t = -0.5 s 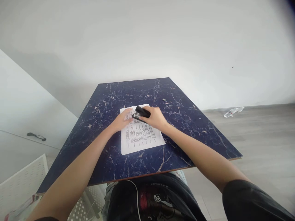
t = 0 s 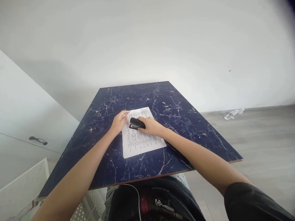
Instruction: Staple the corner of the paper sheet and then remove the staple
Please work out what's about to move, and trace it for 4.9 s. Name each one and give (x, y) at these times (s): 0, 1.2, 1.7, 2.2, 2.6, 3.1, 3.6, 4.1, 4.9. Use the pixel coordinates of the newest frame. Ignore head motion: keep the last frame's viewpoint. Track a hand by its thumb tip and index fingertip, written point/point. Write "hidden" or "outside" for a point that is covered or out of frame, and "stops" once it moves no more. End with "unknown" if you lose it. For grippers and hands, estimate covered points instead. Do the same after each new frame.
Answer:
printed white paper sheets: (142, 133) (182, 136) (178, 136) (126, 139) (113, 139) (125, 139) (156, 139) stops
black stapler with orange button: (138, 125) (182, 128) (179, 128) (127, 129) (112, 132) (125, 130) (156, 130) stops
left hand: (128, 116)/(131, 113) (119, 114)/(121, 113) (109, 111)/(111, 111) (77, 115)/(75, 115) (78, 115)/(75, 115) (90, 112)/(89, 111) (85, 117)/(84, 115) (114, 117)/(112, 115) (92, 124)/(86, 124)
right hand: (139, 129)/(137, 123) (167, 112)/(164, 105) (154, 114)/(155, 106) (109, 114)/(116, 106) (96, 116)/(98, 110) (115, 124)/(109, 118) (139, 122)/(133, 117) (141, 120)/(136, 116) (141, 121)/(137, 116)

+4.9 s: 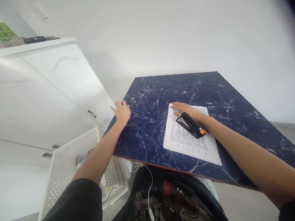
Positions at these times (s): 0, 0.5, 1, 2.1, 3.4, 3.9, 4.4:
printed white paper sheets: (190, 133) (190, 133) (190, 133) (166, 126) (172, 121) stops
black stapler with orange button: (191, 125) (191, 125) (191, 125) (167, 120) (171, 115) (172, 114) (170, 114)
left hand: (129, 108)/(125, 107) (142, 107)/(139, 106) (116, 100)/(118, 100) (120, 101)/(120, 98) (161, 103)/(164, 105) (159, 101)/(163, 104) (157, 100)/(162, 103)
right hand: (174, 113)/(169, 107) (174, 112)/(169, 107) (174, 112)/(169, 107) (153, 101)/(152, 98) (177, 120)/(172, 115) (180, 118)/(175, 115) (175, 116)/(169, 112)

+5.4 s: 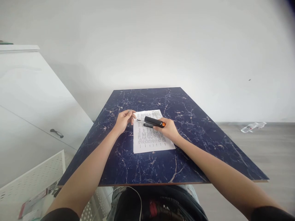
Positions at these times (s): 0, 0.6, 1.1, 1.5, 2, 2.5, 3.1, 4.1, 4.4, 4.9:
small silver strip of staples: hidden (149, 131) (150, 133) (157, 117) (173, 115) (171, 112) (169, 109) stops
left hand: (133, 111)/(135, 113) (152, 133)/(150, 140) (152, 136)/(150, 140) (150, 129)/(148, 136) (122, 113)/(124, 115) (123, 114)/(123, 108) (121, 113)/(123, 110) (132, 112)/(135, 110) (137, 120)/(137, 119) (140, 124)/(140, 123)
right hand: (154, 127)/(156, 125) (150, 137)/(145, 129) (152, 136)/(148, 132) (159, 118)/(157, 118) (174, 113)/(175, 113) (174, 113)/(172, 112) (173, 115)/(170, 113) (172, 116)/(168, 114) (171, 116)/(168, 114) (154, 122)/(152, 123)

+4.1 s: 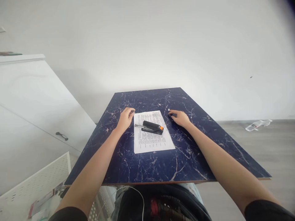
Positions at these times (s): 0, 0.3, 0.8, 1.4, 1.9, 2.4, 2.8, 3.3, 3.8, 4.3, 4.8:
left hand: (133, 113)/(135, 112) (138, 121)/(138, 120) (141, 125)/(141, 124) (142, 128)/(141, 123) (142, 128)/(142, 124) (140, 128)/(141, 123) (136, 126)/(139, 125) (140, 127)/(142, 125) (143, 128)/(146, 125) (146, 129)/(150, 126) (146, 129)/(147, 127)
right hand: (173, 116)/(168, 114) (172, 116)/(168, 115) (154, 123)/(152, 124) (153, 130)/(150, 126) (153, 130)/(150, 126) (153, 131)/(150, 126) (155, 133)/(150, 124) (156, 133)/(150, 125) (156, 133)/(151, 126) (156, 133)/(152, 127) (155, 133)/(153, 128)

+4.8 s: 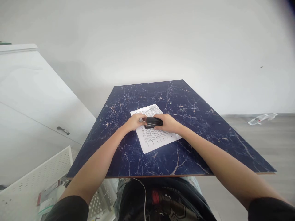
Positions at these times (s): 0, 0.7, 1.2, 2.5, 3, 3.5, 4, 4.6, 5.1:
printed white paper sheets: (154, 129) (147, 126) (143, 126) (146, 127) stops
black stapler with orange button: (153, 123) (167, 113) (170, 114) (167, 115) (164, 115) (163, 116) (163, 116) (162, 118) (165, 115)
left hand: (147, 123)/(148, 121) (133, 112)/(133, 108) (130, 109)/(133, 108) (133, 109)/(136, 109) stops
right hand: (156, 127)/(154, 122) (169, 116)/(166, 113) (170, 116)/(168, 113) (163, 115)/(160, 112) (164, 111)/(160, 114) (163, 112)/(160, 115) (163, 112)/(160, 116) (161, 115)/(159, 117) (163, 115)/(159, 113)

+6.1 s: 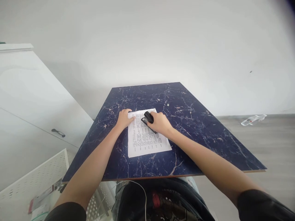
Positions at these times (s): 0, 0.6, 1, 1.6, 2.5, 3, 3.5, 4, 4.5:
printed white paper sheets: (147, 133) (147, 133) (159, 135) (186, 139) (180, 138) (143, 132) (124, 131) (124, 131) (120, 133)
black stapler with orange button: (149, 120) (148, 125) (160, 128) (189, 132) (182, 130) (144, 125) (124, 125) (124, 125) (121, 125)
left hand: (134, 117)/(133, 112) (127, 112)/(130, 112) (128, 113)/(130, 112) (130, 113)/(131, 113) (115, 110)/(117, 110) (102, 108)/(104, 108) (88, 110)/(91, 112) (90, 110)/(91, 111) (96, 108)/(96, 109)
right hand: (148, 121)/(150, 120) (145, 120)/(140, 117) (159, 125)/(152, 120) (183, 123)/(175, 117) (163, 113)/(162, 107) (133, 111)/(135, 105) (113, 111)/(116, 107) (113, 112)/(115, 111) (117, 112)/(122, 116)

